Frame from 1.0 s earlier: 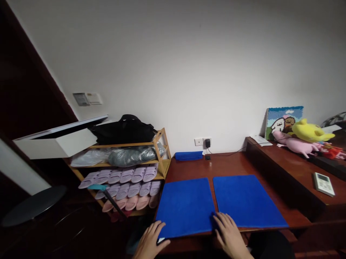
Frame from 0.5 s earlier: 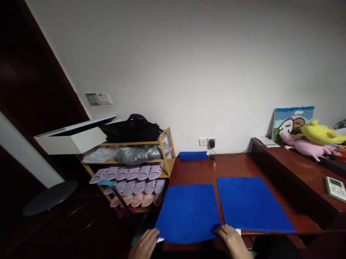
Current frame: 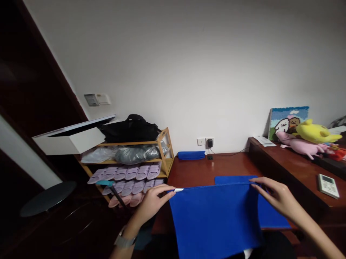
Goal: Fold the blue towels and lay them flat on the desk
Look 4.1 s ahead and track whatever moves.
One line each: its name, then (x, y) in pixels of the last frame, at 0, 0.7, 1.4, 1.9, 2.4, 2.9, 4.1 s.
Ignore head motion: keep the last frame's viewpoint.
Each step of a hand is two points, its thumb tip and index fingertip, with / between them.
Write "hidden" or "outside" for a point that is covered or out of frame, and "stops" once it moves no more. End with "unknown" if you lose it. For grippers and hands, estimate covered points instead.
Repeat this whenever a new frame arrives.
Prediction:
blue towel: (217, 218) (250, 158) (247, 196) (247, 197) (248, 198) (242, 174) (239, 163)
blue towel: (265, 205) (265, 205) (265, 205) (265, 205) (254, 189) (238, 163) hidden
left hand: (175, 192)/(176, 191) (220, 157)/(220, 157) (226, 216)/(230, 217) (228, 224)/(230, 225) (194, 194)/(195, 189) (181, 192)/(181, 184) (179, 194)/(181, 185)
right hand: (254, 188)/(249, 183) (279, 156)/(276, 155) (285, 216)/(280, 213) (284, 223)/(281, 219) (235, 198)/(237, 189) (232, 174)/(233, 168) (191, 167)/(192, 163)

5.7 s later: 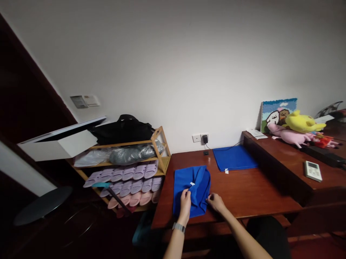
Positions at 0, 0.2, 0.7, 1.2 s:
blue towel: (192, 189) (195, 193) (215, 208) (217, 164)
right hand: (205, 197)/(209, 199) (214, 192)/(217, 196) (295, 182)/(297, 180) (282, 159)/(282, 157)

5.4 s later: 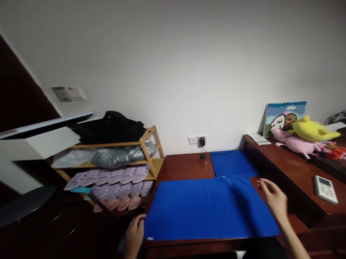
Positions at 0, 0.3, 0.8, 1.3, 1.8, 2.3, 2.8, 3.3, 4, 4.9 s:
left hand: (141, 219)/(146, 216) (163, 197)/(164, 190) (168, 192)/(167, 185) (167, 192)/(166, 184) (168, 193)/(166, 184) (168, 192)/(167, 184) (168, 192)/(167, 184) (168, 192)/(166, 184) (168, 192)/(166, 183) (171, 211)/(172, 200)
right hand: (258, 184)/(257, 181) (244, 191)/(244, 185) (239, 185)/(240, 179) (242, 187)/(243, 179) (196, 189)/(197, 181) (248, 187)/(248, 180) (199, 191)/(200, 182) (249, 188)/(248, 182) (194, 191)/(197, 182) (182, 203)/(186, 192)

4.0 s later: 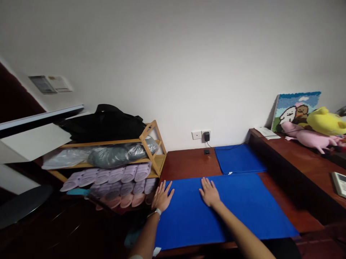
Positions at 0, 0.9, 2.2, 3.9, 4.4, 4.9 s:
blue towel: (217, 209) (217, 209) (217, 209) (206, 214) (180, 218) (180, 216)
left hand: (173, 189)/(171, 181) (178, 211)/(178, 198) (172, 218)/(172, 204) (231, 224)/(226, 225) (144, 251)/(148, 253) unknown
right hand: (201, 188)/(203, 179) (190, 202)/(193, 190) (236, 214)/(235, 200) (219, 164)/(217, 164) unknown

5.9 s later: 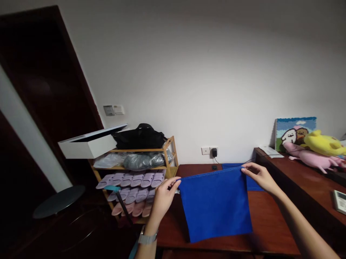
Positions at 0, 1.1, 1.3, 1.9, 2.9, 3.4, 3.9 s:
blue towel: (216, 204) (212, 214) (209, 216) (208, 214) (209, 217) stops
left hand: (179, 180)/(180, 178) (185, 196)/(184, 200) (176, 208)/(177, 207) (175, 230)/(178, 231) (211, 202)/(211, 194) (202, 194)/(200, 187) (193, 195)/(191, 188)
right hand: (243, 170)/(242, 169) (210, 176)/(209, 173) (212, 203)/(210, 198) (225, 208)/(223, 199) (223, 195)/(226, 188) stops

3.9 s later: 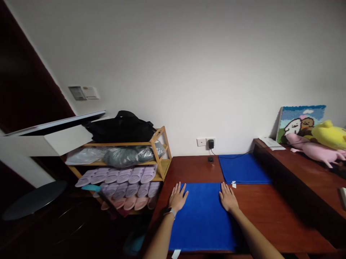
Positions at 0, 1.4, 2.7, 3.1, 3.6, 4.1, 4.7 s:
left hand: (187, 191)/(185, 184) (217, 192)/(214, 182) (214, 189)/(211, 180) (202, 191)/(197, 183) (185, 194)/(180, 186) (217, 200)/(215, 189) (184, 204)/(177, 194)
right hand: (220, 192)/(222, 183) (220, 192)/(221, 184) (219, 192)/(220, 183) (218, 191)/(221, 183) (219, 196)/(222, 187) (221, 201)/(222, 191) (220, 200)/(223, 191)

